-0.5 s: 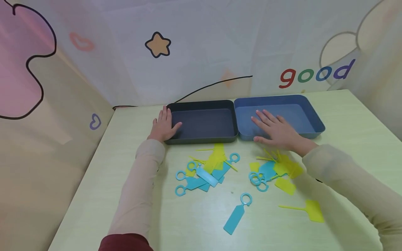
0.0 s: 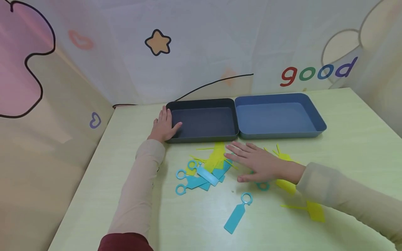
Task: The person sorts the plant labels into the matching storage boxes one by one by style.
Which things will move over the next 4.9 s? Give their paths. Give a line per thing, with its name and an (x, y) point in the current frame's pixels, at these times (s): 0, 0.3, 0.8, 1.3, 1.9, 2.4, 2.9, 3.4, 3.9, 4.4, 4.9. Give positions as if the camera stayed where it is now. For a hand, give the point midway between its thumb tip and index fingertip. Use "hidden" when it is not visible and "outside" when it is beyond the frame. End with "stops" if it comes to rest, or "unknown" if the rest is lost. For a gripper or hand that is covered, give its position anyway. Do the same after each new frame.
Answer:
blue ring-top plant label: (237, 215) (237, 215) (237, 215) (238, 214) (238, 211) (236, 179) (246, 124) (256, 112) (260, 118) stops
right hand: (231, 164) (232, 186) (241, 194) (246, 194) (247, 187) (246, 159) (260, 122) (269, 116) (272, 120) (272, 122) (274, 122)

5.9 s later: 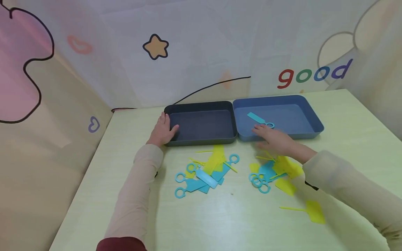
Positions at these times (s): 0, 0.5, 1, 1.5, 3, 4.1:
blue ring-top plant label: (267, 174) (265, 175) (262, 176) (260, 177) (269, 173) (258, 119)
right hand: (252, 137) (249, 163) (249, 177) (250, 179) (255, 159) (271, 112)

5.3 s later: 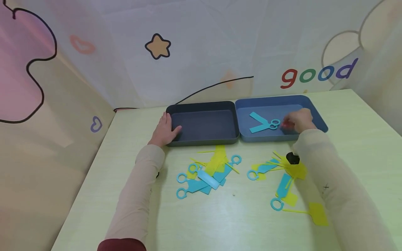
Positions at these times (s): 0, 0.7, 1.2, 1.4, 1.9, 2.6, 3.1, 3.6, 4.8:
blue ring-top plant label: (283, 188) (283, 188) (283, 188) (283, 188) (283, 188) (277, 197) (276, 196) (277, 195) (268, 153)
right hand: (281, 119) (266, 140) (262, 179) (263, 191) (269, 200) (271, 197) (271, 198) (270, 198) (259, 131)

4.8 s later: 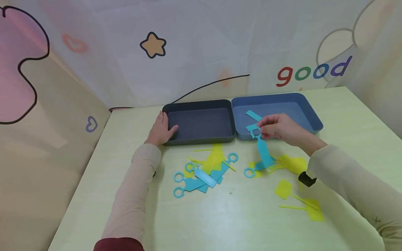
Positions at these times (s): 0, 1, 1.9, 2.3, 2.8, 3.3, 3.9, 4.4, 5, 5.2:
blue ring-top plant label: (263, 151) (260, 123) (260, 127) stops
right hand: (255, 129) (271, 113) unknown

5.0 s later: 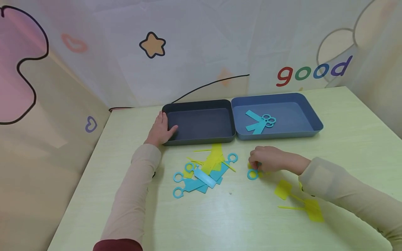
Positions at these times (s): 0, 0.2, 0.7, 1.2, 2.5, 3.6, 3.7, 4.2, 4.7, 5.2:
blue ring-top plant label: (259, 167) (259, 171) (251, 146) (260, 120) (272, 126) stops
right hand: (258, 165) (256, 163) (246, 139) (260, 112) (274, 121) (231, 144) (230, 150) (232, 156) (232, 157) (237, 157)

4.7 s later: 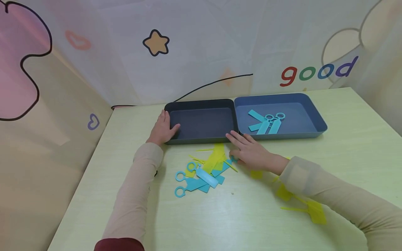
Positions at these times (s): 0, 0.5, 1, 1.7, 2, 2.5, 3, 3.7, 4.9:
blue ring-top plant label: (223, 167) (226, 166) (240, 171) (246, 166) (249, 161) (263, 110) (270, 117) stops
blue ring-top plant label: hidden (226, 167) (239, 172) (245, 168) (245, 166) stops
right hand: (234, 157) (240, 157) (255, 162) (263, 164) (267, 154) (275, 119) (280, 122) (282, 121) (264, 167)

